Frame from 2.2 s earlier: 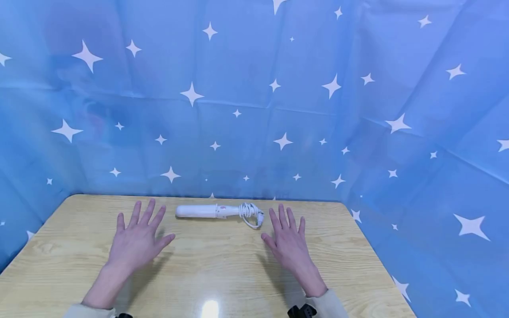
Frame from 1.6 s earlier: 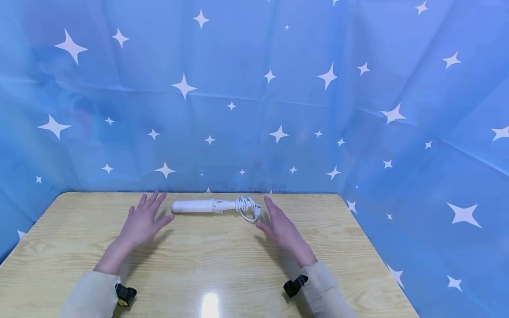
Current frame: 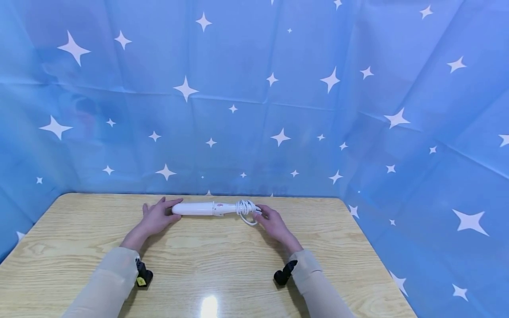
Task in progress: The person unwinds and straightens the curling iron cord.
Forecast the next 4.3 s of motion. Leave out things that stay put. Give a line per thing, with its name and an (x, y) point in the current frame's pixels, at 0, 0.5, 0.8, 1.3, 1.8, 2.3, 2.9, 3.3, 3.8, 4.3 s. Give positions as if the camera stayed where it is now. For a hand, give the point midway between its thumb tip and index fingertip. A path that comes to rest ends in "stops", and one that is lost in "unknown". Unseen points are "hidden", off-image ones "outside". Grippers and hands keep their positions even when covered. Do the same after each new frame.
white curling iron with cord: (212, 208) (212, 211) (214, 214) (211, 212) (210, 213) (210, 215) (207, 219) stops
left hand: (187, 208) (187, 210) (188, 214) (184, 213) (182, 214) (181, 215) (184, 218) (185, 219) (183, 220) (180, 221)

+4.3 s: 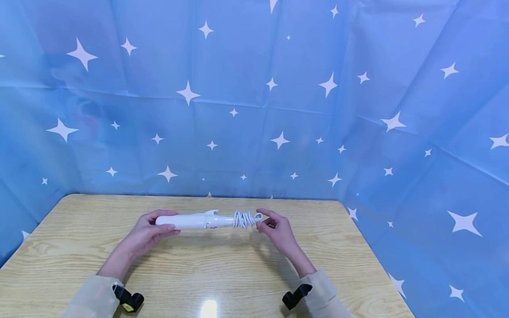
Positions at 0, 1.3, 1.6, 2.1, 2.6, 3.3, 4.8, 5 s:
left hand: (182, 221) (179, 224) (181, 222) (181, 224) (178, 224) (176, 225) (172, 226) (172, 226)
right hand: (263, 218) (262, 221) (262, 221) (262, 225) (261, 219) (271, 213) (272, 217) (275, 218)

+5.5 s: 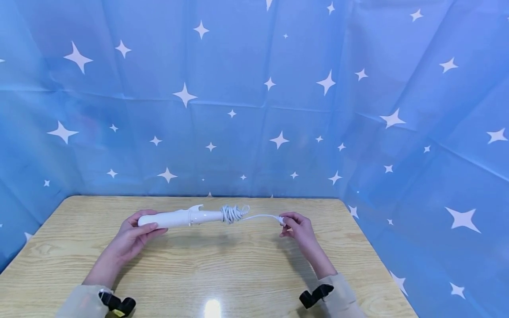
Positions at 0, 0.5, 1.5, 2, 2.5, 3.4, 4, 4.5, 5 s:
white curling iron with cord: (189, 216) (191, 219) (193, 225) (194, 226) (193, 224) (188, 225) stops
right hand: (287, 218) (287, 221) (288, 224) (267, 218) (263, 223) (280, 223) (288, 226) (281, 216) (263, 211)

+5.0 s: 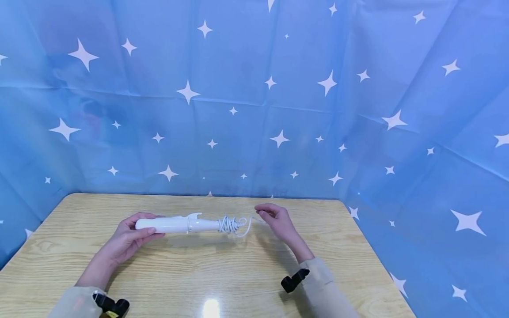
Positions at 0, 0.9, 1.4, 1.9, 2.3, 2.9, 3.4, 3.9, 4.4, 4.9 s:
right hand: (263, 210) (258, 228) (265, 232) (273, 230) (279, 220) (291, 218) (289, 216) (275, 212) (263, 215) (251, 217)

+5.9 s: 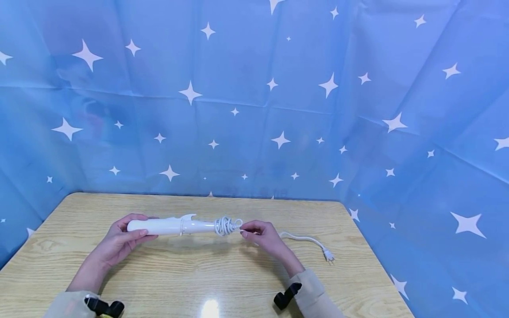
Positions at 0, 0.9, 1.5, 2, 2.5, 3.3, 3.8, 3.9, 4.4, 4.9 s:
white curling iron with cord: (181, 226) (181, 227) (180, 230) (176, 225) (172, 224) (167, 222) stops
right hand: (248, 232) (251, 235) (258, 225) (267, 219) (266, 228) (263, 226) (255, 223) (252, 222) (241, 221) (235, 228)

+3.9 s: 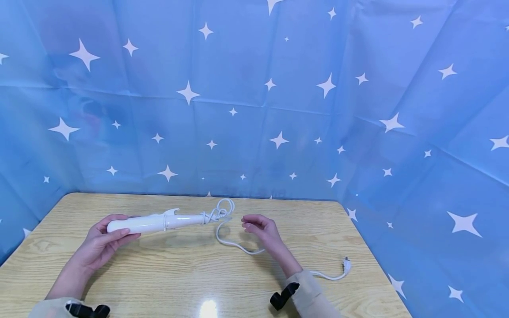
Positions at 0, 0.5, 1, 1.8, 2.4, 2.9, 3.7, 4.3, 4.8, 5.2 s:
white curling iron with cord: (165, 222) (165, 222) (165, 220) (155, 216) (150, 216) (149, 219) (150, 224) (146, 223) (138, 217) (135, 219)
left hand: (132, 225) (132, 225) (133, 223) (122, 224) (114, 223) (114, 221) (116, 223) (112, 222) (101, 220) (98, 219)
right hand: (250, 222) (239, 221) (233, 228) (240, 224) (247, 225) (248, 217) (233, 206) (233, 207) (243, 206) (251, 207)

